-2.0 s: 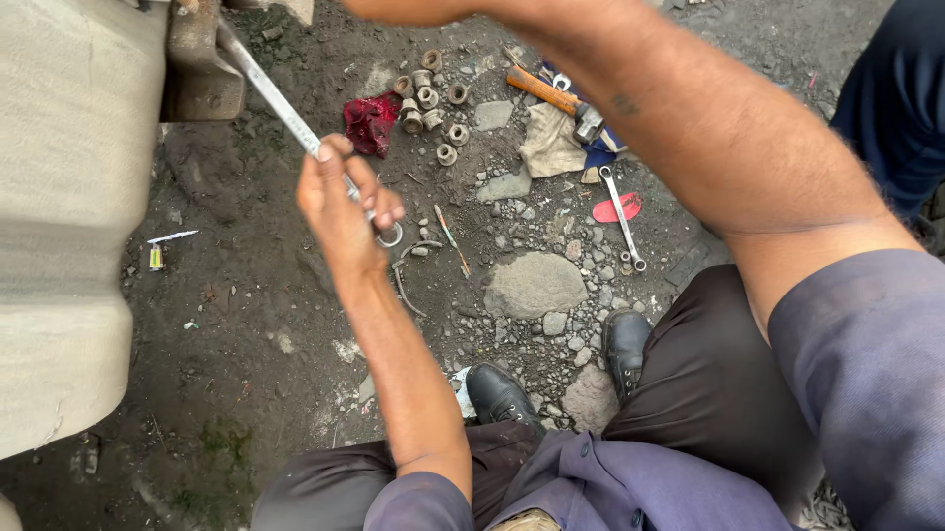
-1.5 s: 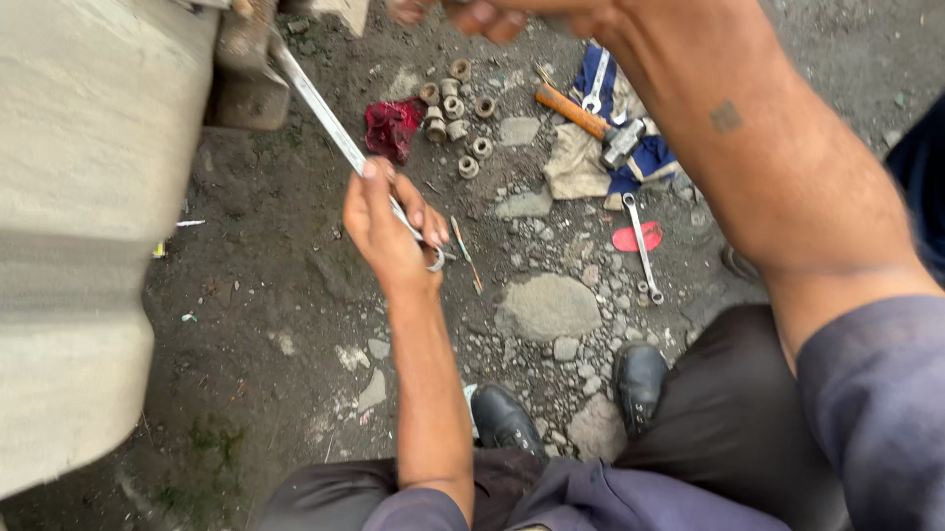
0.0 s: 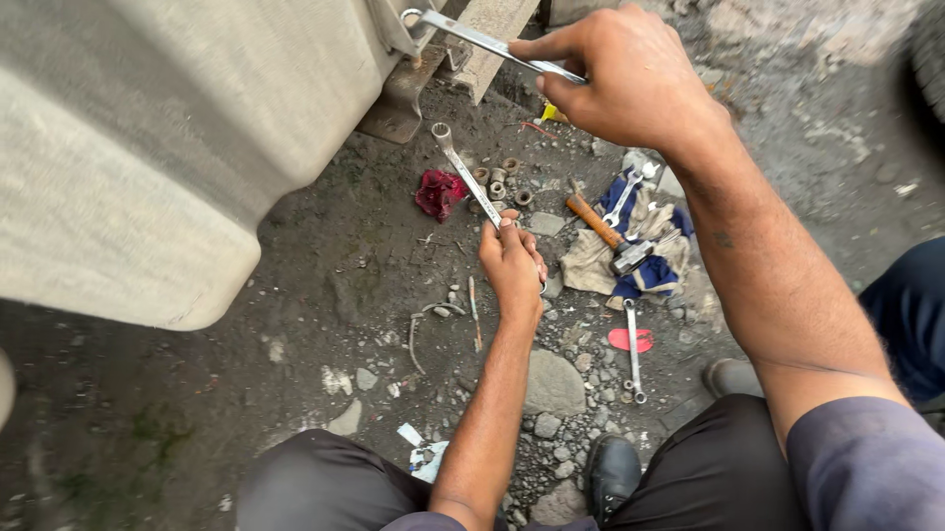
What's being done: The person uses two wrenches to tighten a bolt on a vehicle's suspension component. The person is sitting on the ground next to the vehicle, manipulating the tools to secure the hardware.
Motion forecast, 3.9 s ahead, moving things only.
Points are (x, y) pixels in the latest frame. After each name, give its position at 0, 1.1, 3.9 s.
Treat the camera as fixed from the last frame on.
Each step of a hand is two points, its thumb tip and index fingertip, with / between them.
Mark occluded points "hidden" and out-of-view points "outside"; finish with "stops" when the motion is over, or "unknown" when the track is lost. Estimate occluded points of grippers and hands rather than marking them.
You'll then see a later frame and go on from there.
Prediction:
silver double-ended ring wrench: (490, 209) (483, 220) (550, 217)
silver double-ended ring wrench: (501, 49) (537, 54) (580, 97)
left hand: (507, 220)/(519, 215) (502, 226)/(510, 219) (554, 247)/(563, 245)
right hand: (548, 84)/(519, 46) (578, 80)/(564, 54) outside

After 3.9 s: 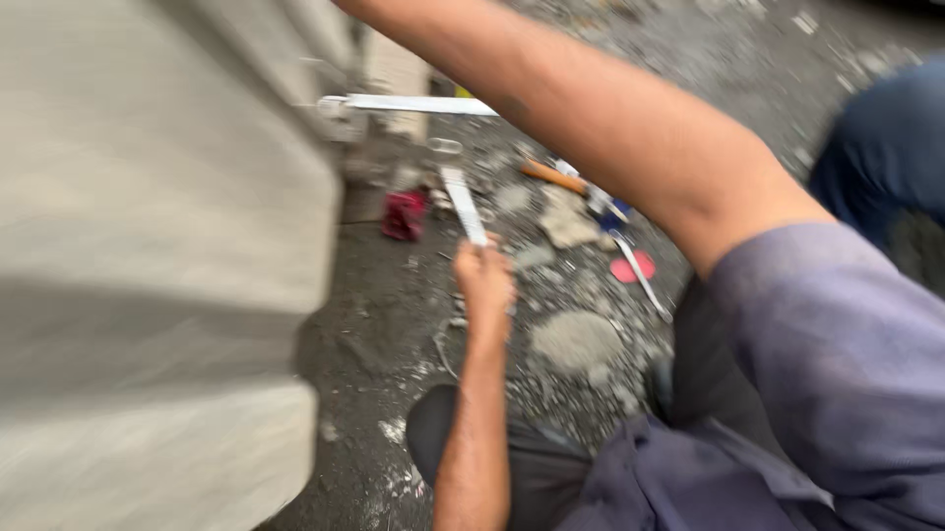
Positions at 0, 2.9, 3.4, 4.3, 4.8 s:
silver double-ended ring wrench: (470, 218) (332, 225) (325, 232) (384, 151) (399, 160)
silver double-ended ring wrench: (439, 105) hidden hidden (370, 87) (360, 80)
left hand: (486, 244)/(493, 238) (339, 242)/(355, 239) (328, 242)/(347, 247) (431, 128)/(444, 133) (408, 144)/(429, 141)

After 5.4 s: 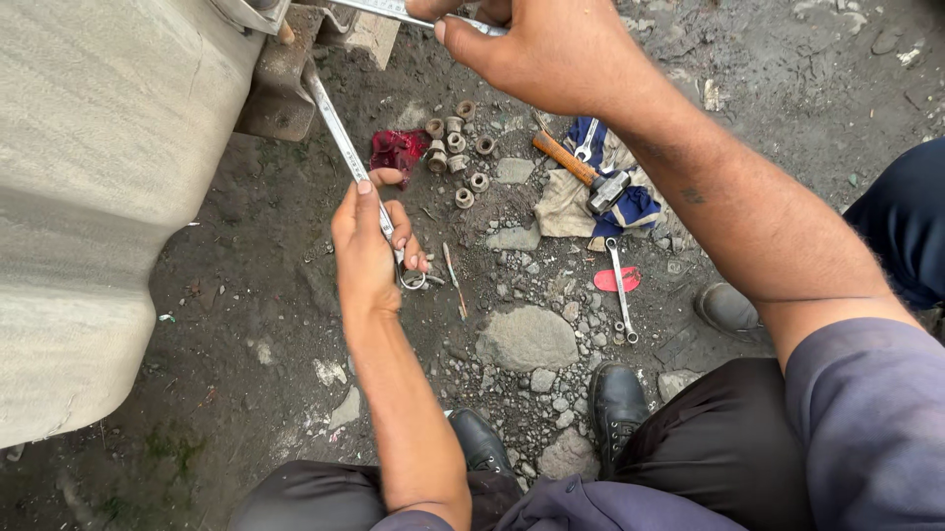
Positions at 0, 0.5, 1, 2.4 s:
silver double-ended ring wrench: (362, 176) (385, 177) (445, 68) (327, 192)
silver double-ended ring wrench: (402, 12) (383, 24) (396, 6) (398, 31)
left hand: (362, 181)/(400, 182) (387, 193)/(418, 193) (469, 54)/(492, 49) (325, 201)/(363, 205)
right hand: (456, 33)/(441, 8) (459, 54)/(433, 22) (456, 43)/(436, 9) (448, 52)/(427, 17)

